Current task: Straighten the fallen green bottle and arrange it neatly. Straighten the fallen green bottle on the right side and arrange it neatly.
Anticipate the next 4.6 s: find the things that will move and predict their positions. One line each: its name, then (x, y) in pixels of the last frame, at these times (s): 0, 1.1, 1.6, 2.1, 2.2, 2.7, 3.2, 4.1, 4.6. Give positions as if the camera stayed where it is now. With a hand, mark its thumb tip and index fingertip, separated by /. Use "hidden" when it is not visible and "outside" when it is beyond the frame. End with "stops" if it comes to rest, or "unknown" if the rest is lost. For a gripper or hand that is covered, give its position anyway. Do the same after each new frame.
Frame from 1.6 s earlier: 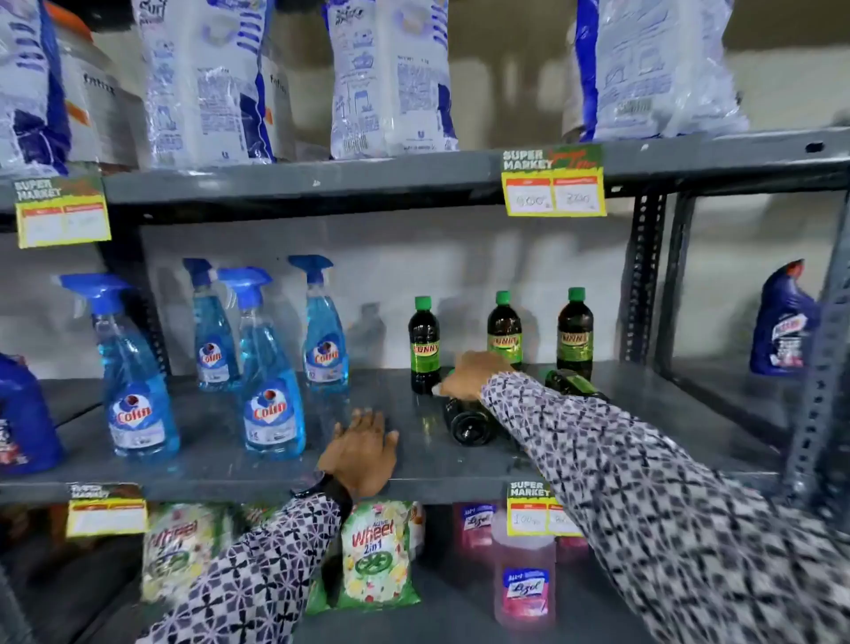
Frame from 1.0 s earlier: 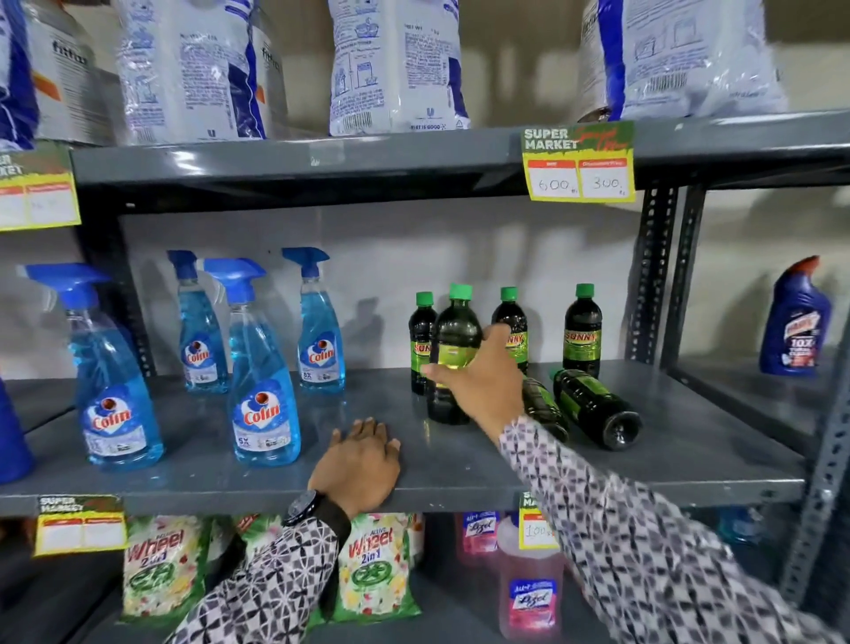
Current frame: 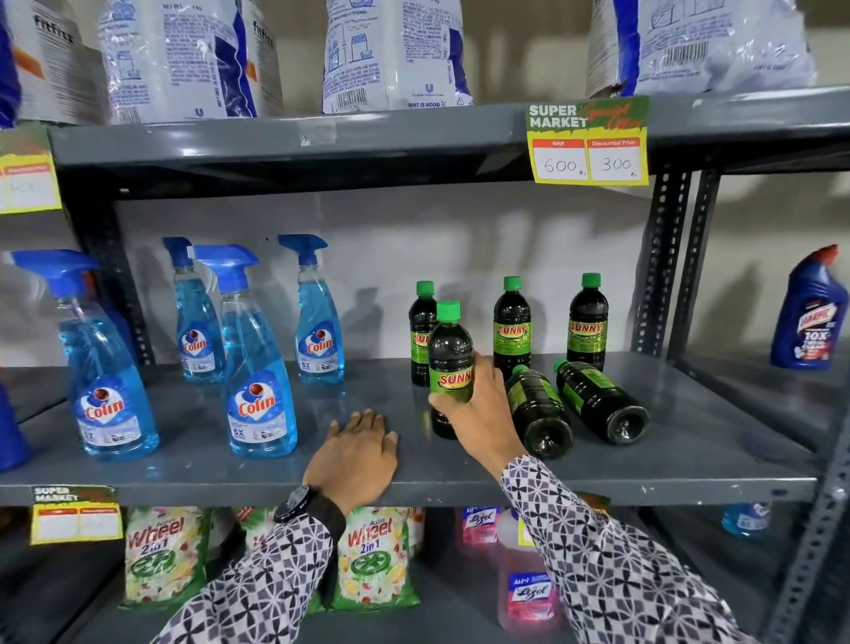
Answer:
dark green Sunny bottle: (452, 372) (444, 397) stops
dark green Sunny bottle: (538, 410) (538, 410) (538, 415) (516, 383) (515, 352) (516, 367) (517, 367) (532, 401) (546, 406)
right hand: (430, 400)/(460, 353) (422, 451)/(450, 395) (529, 387)/(548, 391) (492, 372)/(522, 369) (491, 361)/(525, 343) (488, 387)/(526, 352) (493, 400)/(522, 346) (512, 457)/(528, 402) (606, 358)/(615, 348)

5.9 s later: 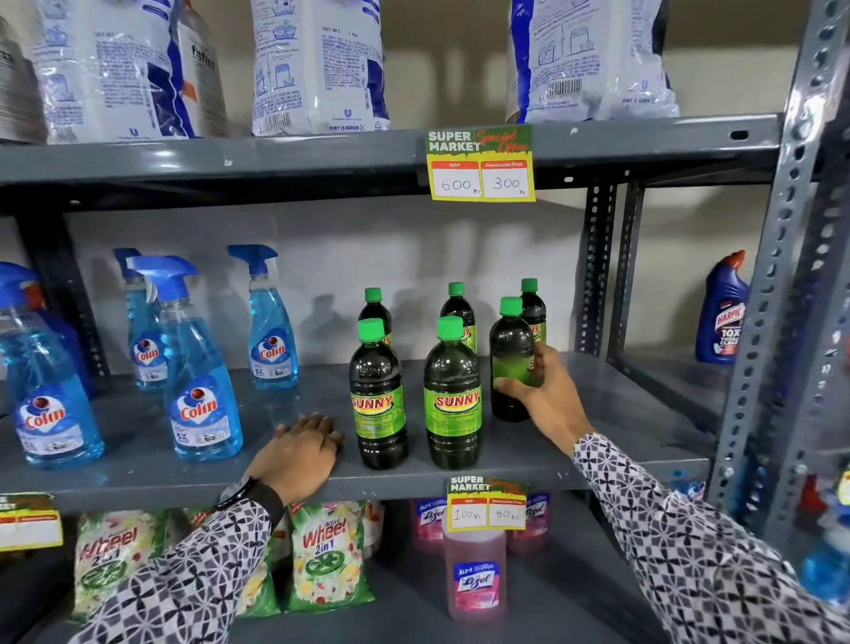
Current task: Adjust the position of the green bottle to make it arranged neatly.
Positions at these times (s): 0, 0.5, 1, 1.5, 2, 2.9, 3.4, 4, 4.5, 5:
dark green Sunny bottle: (453, 396) (453, 396) (453, 396) (453, 396) (453, 396) (453, 396) (453, 396) (455, 396) (485, 391) (484, 393)
dark green Sunny bottle: (513, 361) (518, 361) (550, 385) (547, 387) (543, 389) (582, 391) stops
left hand: (331, 439)/(328, 422) (331, 440)/(329, 421) (351, 457)/(350, 441) (331, 445)/(334, 428) (326, 424)/(326, 410) (573, 437)/(565, 390) (582, 434)/(558, 385) (445, 443)/(423, 404) (476, 437)/(458, 401) (411, 438)/(412, 421)
right hand: (498, 382)/(522, 350) (488, 396)/(517, 352) (522, 429)/(551, 383) (521, 437)/(547, 386) (523, 441)/(547, 387) (597, 426)/(594, 391) (600, 435)/(596, 389) (476, 441)/(481, 388) (503, 433)/(500, 389) (505, 450)/(510, 419)

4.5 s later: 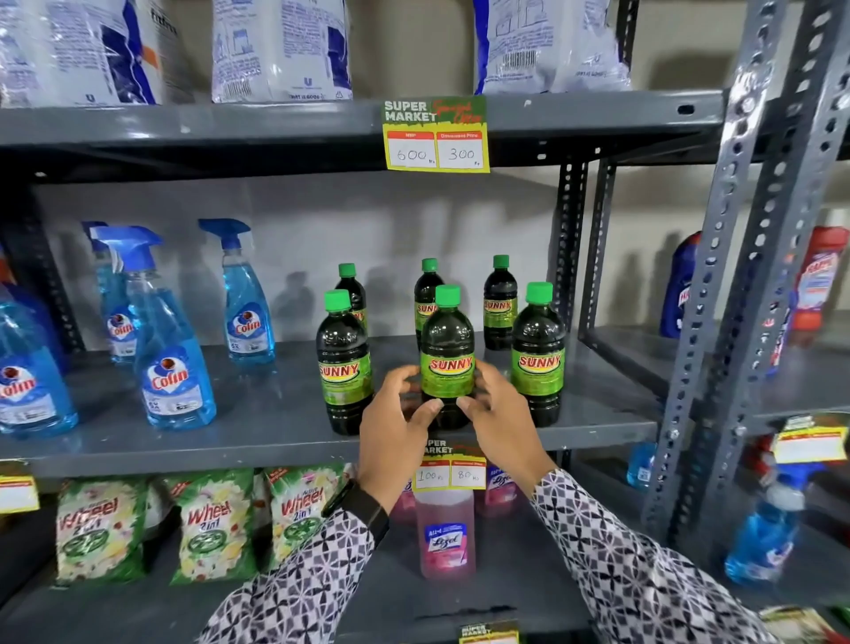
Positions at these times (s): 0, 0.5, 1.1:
dark green Sunny bottle: (344, 365) (344, 365) (323, 366)
left hand: (438, 402)/(422, 369) (374, 402)/(375, 387) (319, 408)/(312, 366)
right hand: (466, 400)/(464, 359) (465, 414)/(470, 385) (340, 408)/(353, 364)

